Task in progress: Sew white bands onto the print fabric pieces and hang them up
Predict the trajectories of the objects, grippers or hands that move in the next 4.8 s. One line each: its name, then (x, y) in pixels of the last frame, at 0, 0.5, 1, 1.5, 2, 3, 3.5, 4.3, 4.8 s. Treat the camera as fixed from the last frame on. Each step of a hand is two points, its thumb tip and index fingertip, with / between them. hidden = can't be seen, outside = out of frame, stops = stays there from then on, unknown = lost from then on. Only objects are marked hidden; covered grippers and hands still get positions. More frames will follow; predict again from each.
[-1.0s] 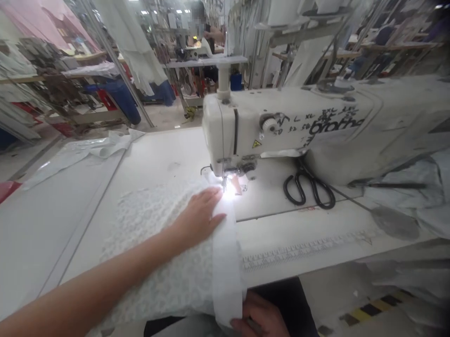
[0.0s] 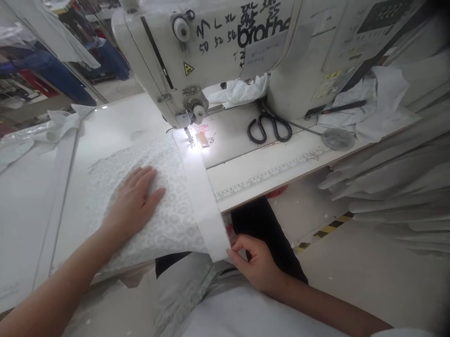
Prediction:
pale leopard-print fabric piece: (158, 208) (148, 222) (127, 206) (138, 200) (149, 195) (139, 186) (140, 184) (140, 186) (130, 183)
white fabric band: (204, 201) (199, 206) (199, 200) (192, 178) (196, 182) (200, 183) (201, 185) (202, 183) (202, 188)
left hand: (162, 189)/(157, 172) (165, 190)/(164, 173) (191, 198)/(191, 176) (183, 161)/(182, 145) (170, 135)/(168, 125) (215, 249)/(225, 242) (219, 251)/(230, 249) (224, 249)/(232, 248) (192, 199)/(196, 196)
right hand: (230, 252)/(237, 262) (228, 260)/(214, 260) (215, 242)/(214, 249) (203, 184)/(199, 195) (194, 157)/(187, 165) (227, 244)/(231, 250) (229, 248)/(228, 252) (236, 242)/(234, 253) (231, 240)/(223, 247)

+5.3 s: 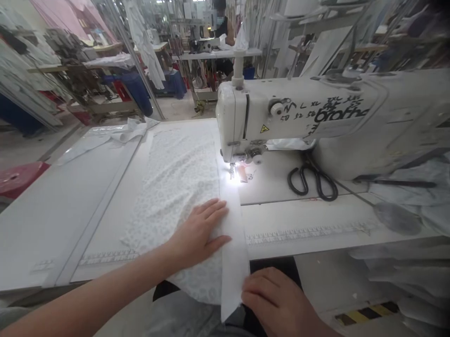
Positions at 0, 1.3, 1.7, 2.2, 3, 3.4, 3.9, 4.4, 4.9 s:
pale leopard-print fabric piece: (176, 197) (181, 189) (184, 163) (185, 168) (186, 157) (185, 156) (180, 159) (77, 180) (98, 206)
white fabric band: (231, 215) (221, 175) (221, 166) (222, 172) (218, 155) (217, 151) (215, 146) (58, 209) (55, 239)
left hand: (228, 237)/(230, 210) (218, 164)/(222, 159) (222, 197)/(235, 192) (222, 201)/(235, 190) (223, 183)/(231, 176) (222, 184)/(230, 176) (216, 173)/(218, 177) (188, 184)/(193, 174) (199, 181)/(200, 169)
right hand: (252, 293)/(241, 301) (233, 186)/(231, 194) (244, 191)/(231, 191) (245, 196)/(231, 193) (243, 187)/(234, 183) (245, 185)/(235, 182) (245, 185)/(236, 183) (174, 194)/(175, 172) (206, 235)/(201, 209)

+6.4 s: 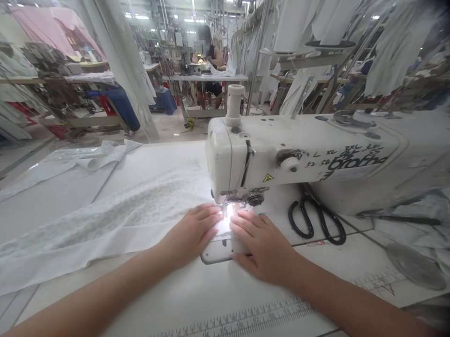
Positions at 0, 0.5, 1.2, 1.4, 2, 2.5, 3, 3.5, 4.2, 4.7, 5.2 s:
pale leopard-print fabric piece: (120, 213) (116, 215) (105, 217) (100, 219) (75, 232) (17, 281) hidden outside outside outside outside
white fabric band: (105, 245) (102, 247) (76, 257) (69, 262) (23, 280) outside hidden hidden hidden hidden hidden
black scissors: (312, 213) (312, 213) (312, 213) (312, 213) (313, 210) (356, 324) outside outside outside (315, 311) (331, 229)
left hand: (216, 230)/(225, 218) (216, 229)/(226, 219) (215, 221)/(226, 218) (213, 220)/(225, 217) (217, 206)/(222, 207) (207, 237)/(206, 233) unknown
right hand: (234, 253)/(229, 230) (235, 254)/(229, 228) (243, 246)/(236, 230) (285, 224)/(284, 219) (314, 225)/(324, 226) outside/(341, 324) outside outside outside outside outside

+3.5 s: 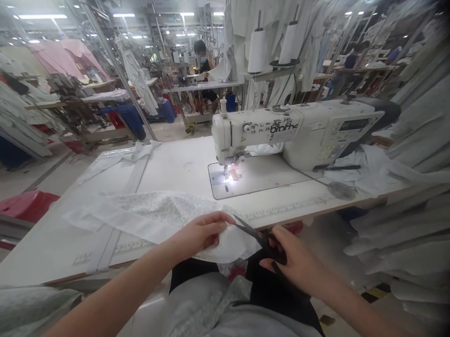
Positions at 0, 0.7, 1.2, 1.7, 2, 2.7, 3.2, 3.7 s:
pale leopard-print fabric piece: (162, 213) (165, 211) (163, 210) (158, 210) (154, 210) (170, 271) (200, 305) (196, 306)
white fabric band: (148, 229) (151, 230) (145, 229) (144, 229) (140, 227) (161, 302) (214, 270) (169, 301)
black scissors: (266, 242) (263, 244) (277, 211) (290, 175) stops
left hand: (229, 225)/(233, 224) (228, 226)/(232, 226) (217, 237)/(225, 222) (214, 235)/(219, 214) (217, 231)/(229, 226) (241, 285)/(246, 285) (223, 272)/(221, 263) (167, 294)/(168, 287)
right hand: (262, 256)/(277, 252) (267, 260)/(280, 249) (271, 222)/(282, 219) (231, 226)/(230, 222) (231, 236)/(237, 241) (237, 275)/(242, 259) (221, 245)/(229, 260) (221, 279)/(226, 282)

